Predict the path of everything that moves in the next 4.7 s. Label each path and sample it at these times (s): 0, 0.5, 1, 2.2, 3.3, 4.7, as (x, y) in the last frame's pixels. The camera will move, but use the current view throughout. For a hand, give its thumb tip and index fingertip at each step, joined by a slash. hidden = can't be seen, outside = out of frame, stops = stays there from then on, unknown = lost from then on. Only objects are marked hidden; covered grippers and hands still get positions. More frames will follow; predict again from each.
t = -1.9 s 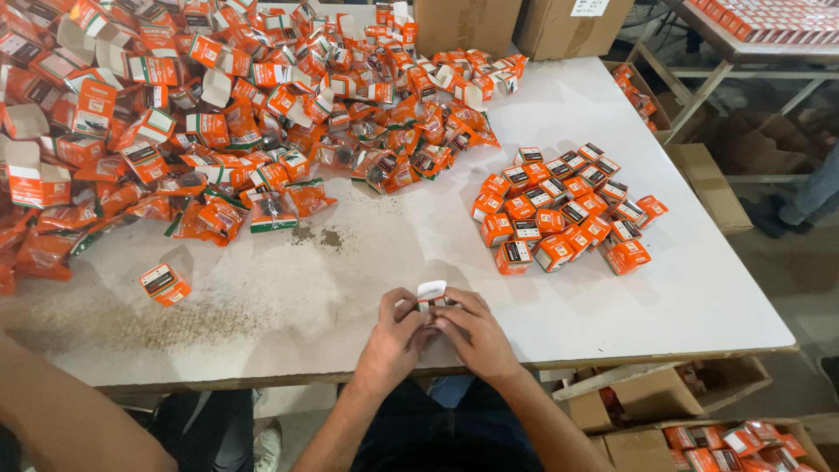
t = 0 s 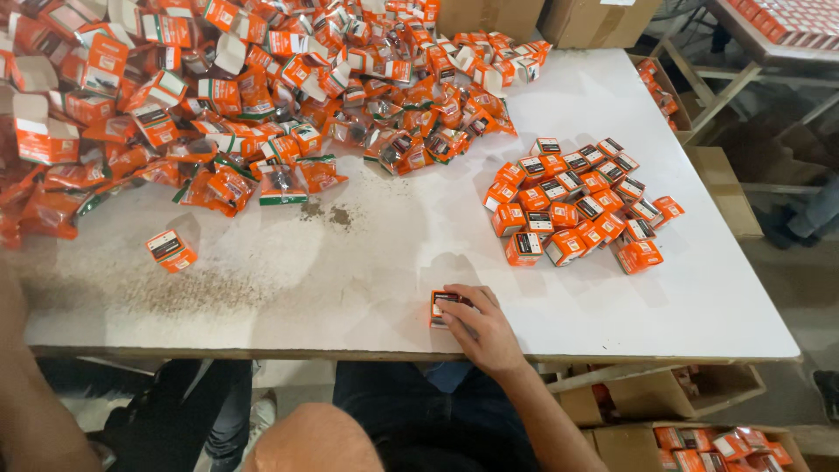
small orange carton: (447, 309) (445, 309) (476, 268) (510, 209) stops
small orange carton: hidden hidden hidden (222, 138) (436, 237) (431, 285)
orange plastic packet with part: hidden hidden hidden hidden (464, 228) (437, 293)
right hand: (447, 317)/(441, 303) (447, 318)/(441, 303) (465, 279)/(472, 266) (380, 254)/(381, 243) (451, 226)/(450, 216) (436, 303)/(436, 284)

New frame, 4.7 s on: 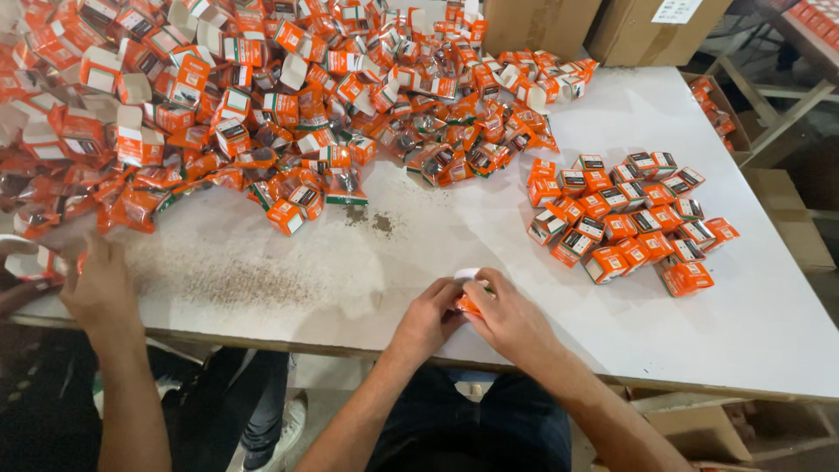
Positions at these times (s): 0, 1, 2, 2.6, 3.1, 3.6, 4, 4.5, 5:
small orange carton: (464, 294) (469, 287) (466, 307) (471, 302) (471, 292) (551, 249) (551, 249) (551, 249) hidden
small orange carton: (286, 216) (286, 216) (286, 216) (286, 216) (286, 216) (287, 202) (296, 269) (444, 187) (549, 146)
left hand: (468, 317)/(465, 287) (466, 312)/(468, 291) (464, 322)/(453, 295) (465, 317)/(469, 305) (469, 307)/(470, 277) (331, 198)/(316, 176) (315, 285)/(303, 262) (448, 257)/(454, 230) (571, 285)/(577, 214)
right hand: (468, 312)/(469, 293) (468, 308)/(470, 281) (467, 319)/(465, 299) (482, 322)/(475, 302) (481, 317)/(480, 304) (458, 230)/(459, 214) (324, 195)/(321, 159) (492, 329)/(480, 310) (657, 262)/(670, 248)

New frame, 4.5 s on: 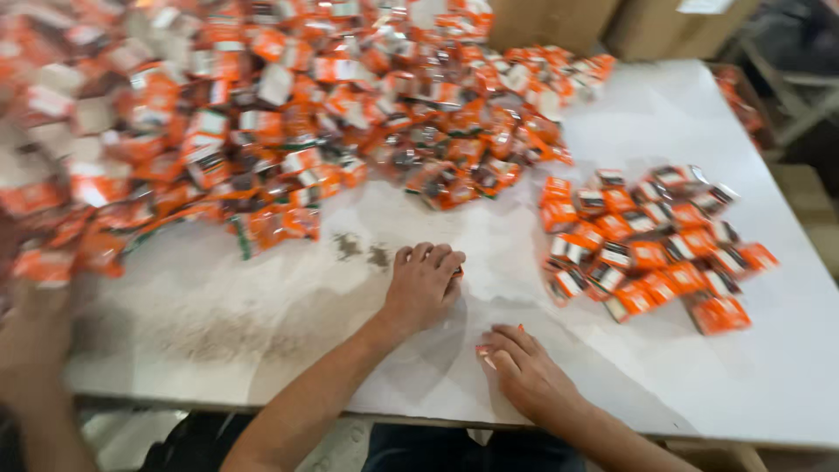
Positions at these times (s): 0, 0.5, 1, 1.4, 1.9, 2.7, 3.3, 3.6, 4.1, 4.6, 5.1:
small orange carton: (448, 271) (541, 221) hidden hidden hidden hidden hidden hidden hidden hidden hidden
small orange carton: hidden hidden hidden hidden hidden (382, 97) (479, 306) (469, 315) (476, 316) (475, 328) (477, 351)
orange plastic packet with part: hidden hidden hidden hidden (547, 311) (528, 300) (512, 291) (506, 306) (499, 302) (521, 315) (484, 359)
bunch of closed orange cartons: (641, 239) (634, 233) (656, 196) stops
small orange carton: (752, 260) (749, 259) (767, 259) (777, 256) (770, 262) stops
left hand: (453, 283)/(459, 254) (588, 312)/(594, 233) (621, 267)/(619, 196) (472, 182)/(464, 152) (432, 188)/(418, 172) (394, 107)/(391, 93) (457, 318)/(459, 306) (444, 324)/(449, 309) (472, 340)/(469, 311) (479, 356)/(474, 307) (489, 369)/(489, 323)
right hand: (502, 365)/(488, 345) (684, 289)/(700, 273) (682, 229)/(701, 217) (730, 246)/(725, 242) (552, 310)/(548, 304) (538, 311)/(536, 296) (489, 288)/(497, 275) (487, 301)/(491, 287) (486, 302)/(493, 290) (515, 336)/(543, 303) (503, 371)/(486, 348)

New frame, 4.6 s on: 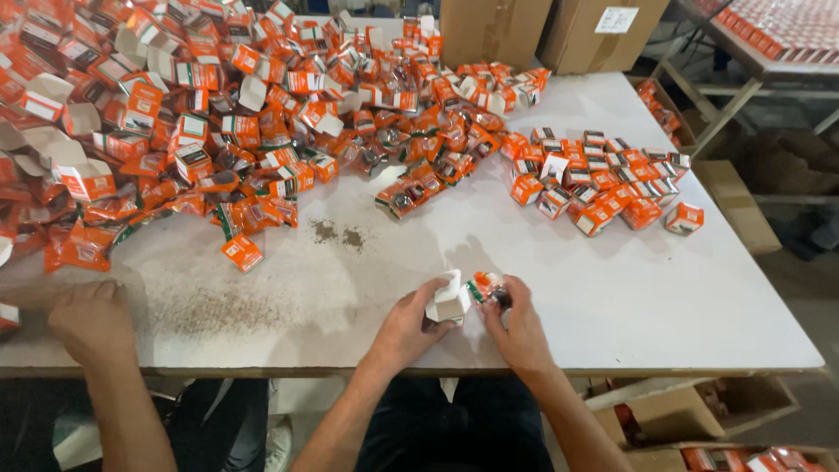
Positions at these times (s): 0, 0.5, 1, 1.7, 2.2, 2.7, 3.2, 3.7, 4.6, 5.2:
small orange carton: (447, 302) (449, 316) (459, 312) (465, 309) (450, 307) (464, 318) (459, 322) (496, 279) (551, 216) (551, 216)
small orange carton: hidden hidden hidden hidden hidden hidden hidden hidden (315, 156) (452, 277)
orange plastic packet with part: (488, 288) (455, 321) (461, 317) hidden hidden hidden hidden hidden hidden hidden
orange plastic packet with part: (404, 195) (404, 195) (404, 195) (404, 195) (404, 195) (404, 195) (404, 195) (404, 195) (427, 269) (480, 270)
left hand: (452, 328)/(445, 282) (462, 335)/(458, 291) (463, 335)/(461, 301) (457, 338)/(458, 318) (451, 330)/(446, 320) (458, 340)/(447, 323) (458, 340)/(445, 319) (449, 311)/(447, 277) (346, 161)/(319, 134) (450, 316)/(460, 277)
right hand: (485, 308)/(506, 276) (474, 331)/(457, 310) (469, 311)/(467, 301) (469, 326)/(477, 297) (461, 334)/(462, 296) (469, 338)/(472, 299) (467, 334)/(462, 311) (493, 308)/(495, 274) (428, 282)/(417, 266) (461, 266)/(465, 254)

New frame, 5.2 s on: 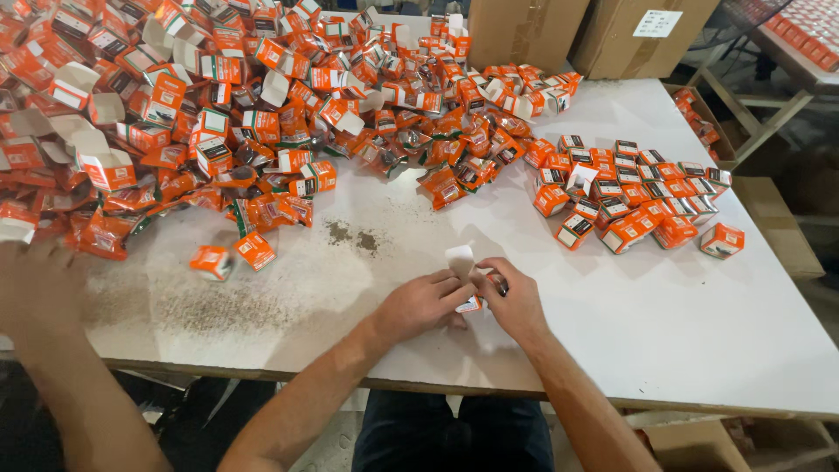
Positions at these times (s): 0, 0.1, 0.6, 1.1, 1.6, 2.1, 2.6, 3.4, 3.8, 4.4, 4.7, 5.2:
small orange carton: (465, 286) (468, 280) (465, 283) (447, 266) (462, 278) (466, 280) (461, 280) (462, 280) (466, 290) (466, 289) (473, 280) (543, 219)
orange plastic packet with part: (496, 282) (494, 280) (493, 281) (476, 280) (472, 286) (472, 283) (462, 284) hidden hidden hidden hidden hidden
orange plastic packet with part: (440, 187) (440, 187) (440, 187) (440, 187) (440, 187) (440, 187) (440, 187) (440, 187) (440, 187) (440, 187) (440, 187) (482, 227)
left hand: (461, 327)/(474, 288) (450, 321)/(470, 293) (447, 302)/(448, 289) (452, 284)/(443, 257) (463, 305)/(461, 261) (461, 306)/(462, 281) (461, 306)/(458, 271) (460, 306)/(460, 285) (462, 309)/(456, 273) (467, 308)/(465, 282) (463, 300)/(470, 281) (478, 228)/(481, 210)
right hand: (475, 275)/(480, 262) (472, 279)/(482, 262) (485, 274)/(490, 269) (467, 291)/(484, 252) (458, 294)/(471, 274) (468, 290)/(476, 274) (467, 306)/(470, 284) (472, 294)/(469, 278) (470, 309)/(465, 283) (471, 303)/(464, 286) (494, 298)/(484, 275) (506, 268)/(513, 241)

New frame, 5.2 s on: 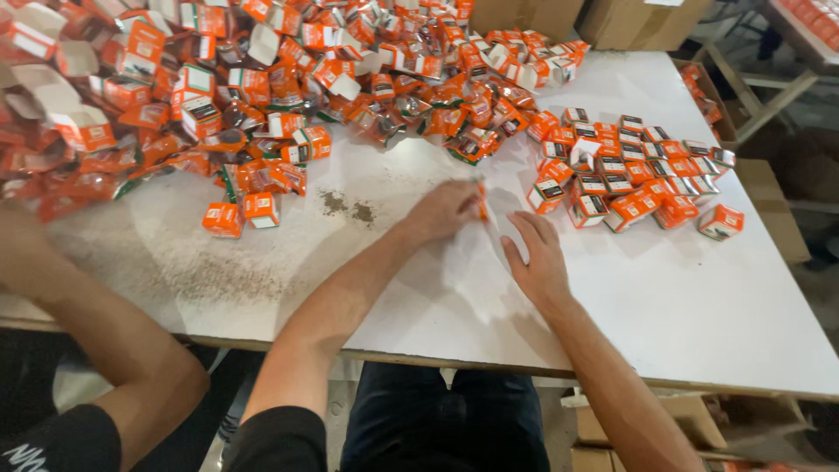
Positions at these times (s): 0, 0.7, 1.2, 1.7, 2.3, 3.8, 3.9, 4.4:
small orange carton: hidden (343, 132) (451, 245) (468, 252) (453, 245) (466, 249) stops
orange plastic packet with part: (480, 202) (478, 247) (489, 247) (502, 251) (496, 247) (466, 254) hidden hidden
left hand: (475, 203)/(479, 185) (356, 132)/(345, 118) (432, 249)/(449, 250) (448, 272)/(452, 255) (452, 266)/(451, 230) (464, 272)/(460, 243) (465, 271)/(464, 250) (462, 276)/(467, 256)
right hand: (503, 244)/(511, 217) (457, 269)/(450, 258) (485, 244)/(479, 228) (487, 240)/(490, 233) (484, 265)/(503, 229) (468, 269)/(469, 247) (469, 269)/(471, 247) (473, 264)/(476, 246)

